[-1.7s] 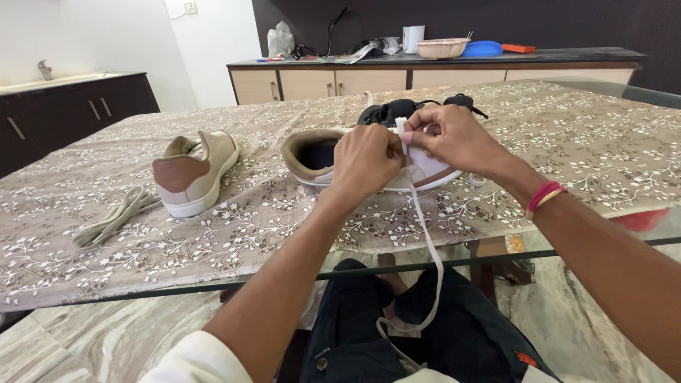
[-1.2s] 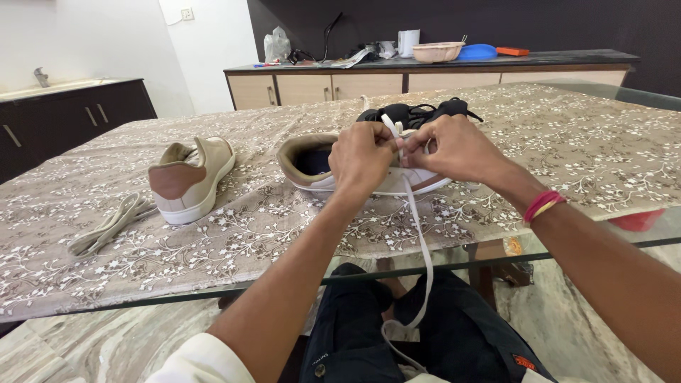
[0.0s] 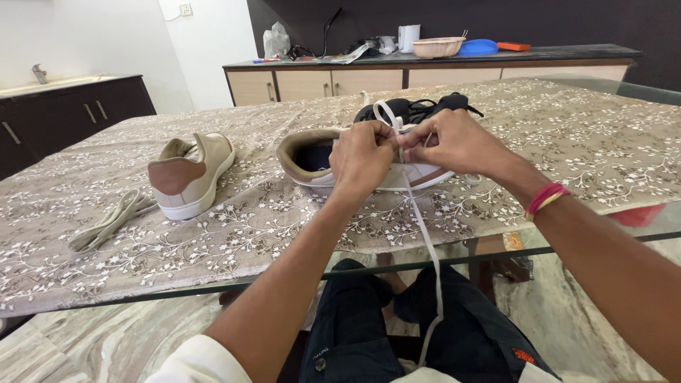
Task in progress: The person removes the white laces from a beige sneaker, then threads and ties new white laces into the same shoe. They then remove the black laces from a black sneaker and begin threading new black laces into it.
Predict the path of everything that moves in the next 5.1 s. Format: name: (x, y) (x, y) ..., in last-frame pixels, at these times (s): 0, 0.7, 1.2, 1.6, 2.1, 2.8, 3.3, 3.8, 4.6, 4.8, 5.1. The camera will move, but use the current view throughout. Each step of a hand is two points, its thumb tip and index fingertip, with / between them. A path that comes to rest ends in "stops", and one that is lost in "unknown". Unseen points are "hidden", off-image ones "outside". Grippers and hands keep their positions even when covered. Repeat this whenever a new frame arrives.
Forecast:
left hand: (399, 140)/(393, 139) (395, 155)/(402, 149) (397, 142)/(392, 139) (399, 144)/(395, 143) (401, 161)/(403, 154) (402, 141)/(393, 140) (408, 161)/(401, 146) (400, 141)/(391, 138) (411, 159)/(403, 149) (400, 156)/(404, 150) (392, 136)/(387, 129)
right hand: (410, 159)/(404, 145) (410, 132)/(417, 129) (410, 151)/(409, 144) (410, 155)/(403, 147) (408, 135)/(413, 129) (410, 160)/(405, 155) (411, 134)/(414, 129) (412, 155)/(410, 147) (414, 130)/(417, 124) (411, 135)/(414, 129) (412, 147)/(410, 144)

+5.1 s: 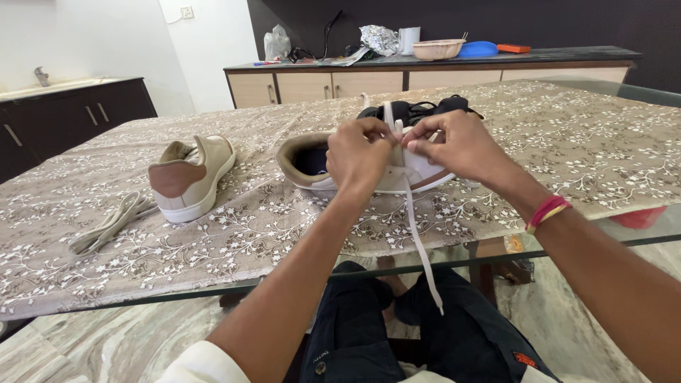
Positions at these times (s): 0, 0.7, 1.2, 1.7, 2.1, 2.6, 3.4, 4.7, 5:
white shoelace: (402, 156) (407, 154) (402, 156) (408, 154) (410, 150) (403, 155) (414, 136) (420, 121) (410, 110)
left hand: (392, 136)/(388, 130) (400, 159)/(401, 147) (393, 134)/(385, 131) (405, 144)/(396, 135) (397, 160)/(405, 150) (391, 136)/(386, 135) (406, 168)/(397, 163) (422, 160)/(401, 150) (406, 126)/(399, 132)
right hand: (412, 148)/(410, 145) (410, 133)/(413, 129) (411, 161)/(406, 151) (413, 152)/(410, 147) (417, 129)/(418, 134) (412, 161)/(408, 152) (418, 122)/(418, 131) (414, 94)/(410, 106) (424, 113)/(411, 125)

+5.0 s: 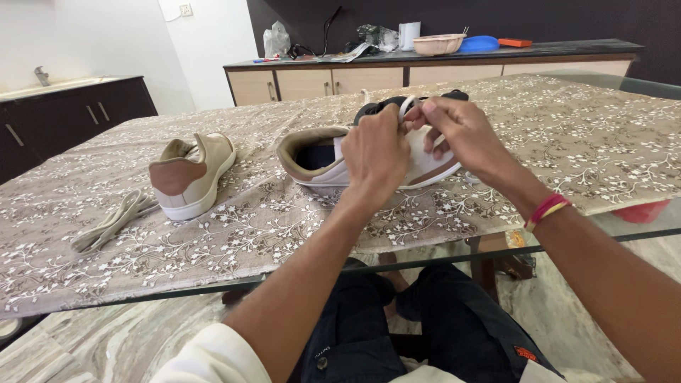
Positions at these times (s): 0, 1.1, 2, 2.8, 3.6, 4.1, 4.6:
white shoelace: (406, 106) (413, 112) (479, 135) (540, 158) (530, 176) (390, 201) (403, 167)
left hand: (403, 122)/(396, 129) (403, 150)/(391, 146) (420, 172)/(404, 161) (414, 170)/(395, 158) (412, 134)/(416, 131) (415, 71)/(405, 124) (391, 119)/(394, 119)
right hand: (421, 109)/(408, 121) (409, 130)/(414, 133) (523, 76)/(515, 78) outside/(662, 80) (524, 71)/(515, 101) (528, 43)/(519, 72) (410, 128)/(411, 125)

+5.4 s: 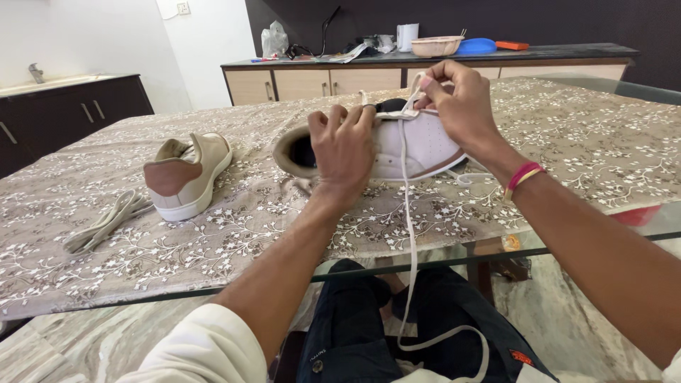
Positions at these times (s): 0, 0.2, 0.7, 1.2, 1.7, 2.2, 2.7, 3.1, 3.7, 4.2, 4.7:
beige sneaker with brown trim: (371, 148) (377, 155) (376, 159) (377, 160) (385, 152) stops
white shoelace: (404, 154) (402, 163) (388, 163) (392, 161) (409, 158) (406, 156) stops
left hand: (369, 117)/(369, 120) (376, 134)/(386, 120) (392, 132)/(391, 124) (384, 108)/(379, 107) (398, 115)/(391, 113) (401, 111)/(397, 110) (403, 139)/(395, 135) (400, 126)/(393, 126) (400, 146)/(393, 133) (391, 132)/(393, 129) (400, 136)/(394, 128)
right hand: (423, 80)/(421, 85) (411, 103)/(410, 111) (408, 104)/(399, 105) (403, 125)/(407, 118) (429, 162)/(416, 116) (398, 144)/(399, 133) (401, 122)/(405, 114) (411, 133)/(408, 126) (407, 127)/(412, 118) (402, 136)/(410, 128) (407, 139)/(408, 138)

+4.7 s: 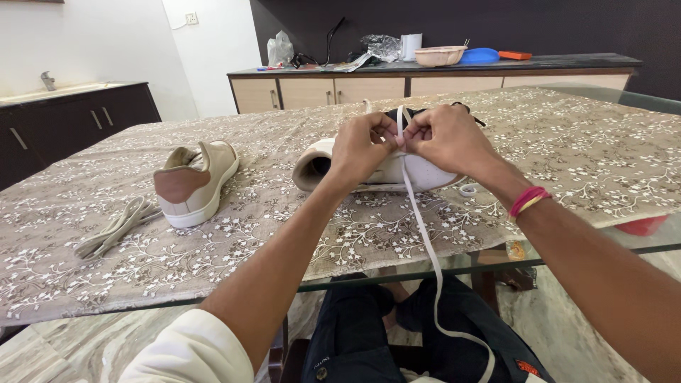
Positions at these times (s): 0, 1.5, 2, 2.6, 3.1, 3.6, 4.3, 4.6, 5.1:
left hand: (400, 142)/(394, 134) (406, 141)/(398, 129) (401, 145)/(393, 138) (392, 124)/(388, 124) (395, 148)/(393, 132) (399, 141)/(391, 136) (399, 140)/(395, 133) (400, 151)/(395, 141) (391, 133)/(390, 134)
right hand: (407, 145)/(408, 144) (406, 138)/(407, 130) (404, 129)/(409, 126) (399, 150)/(403, 140) (403, 138)/(407, 133) (411, 125)/(406, 126) (401, 141)/(407, 136) (404, 132)/(408, 128) (409, 133)/(405, 133)

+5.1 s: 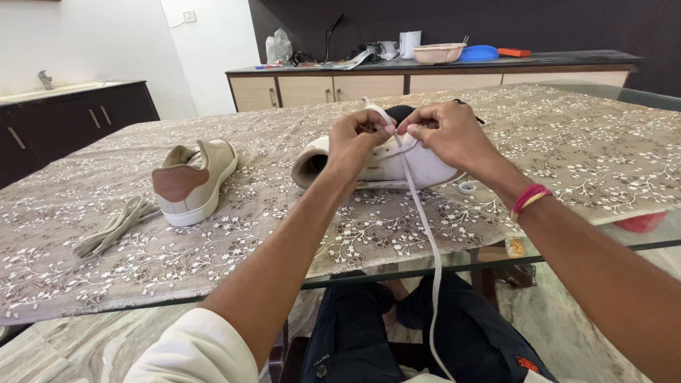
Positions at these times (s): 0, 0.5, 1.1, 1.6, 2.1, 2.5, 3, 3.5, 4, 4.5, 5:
white shoelace: (404, 159) (406, 159) (402, 158) (405, 158) (404, 157) (402, 157) (403, 157) (401, 157) (402, 155) (401, 151) (400, 145)
left hand: (391, 131)/(390, 132) (394, 142)/(395, 131) (385, 124)/(383, 126) (398, 147)/(392, 132) (403, 147)/(395, 139) (392, 122)/(389, 125) (398, 149)/(394, 136) (390, 128)/(388, 128) (393, 138)/(391, 129) (401, 147)/(394, 141) (387, 118)/(385, 119)
right hand: (410, 131)/(405, 131) (406, 129)/(410, 124) (405, 134)/(402, 128) (403, 130)/(406, 125) (402, 125)/(403, 123) (403, 139)/(403, 128) (405, 131)/(409, 127) (405, 132)/(401, 127) (402, 139)/(403, 135) (406, 120)/(405, 118) (401, 143)/(401, 132)

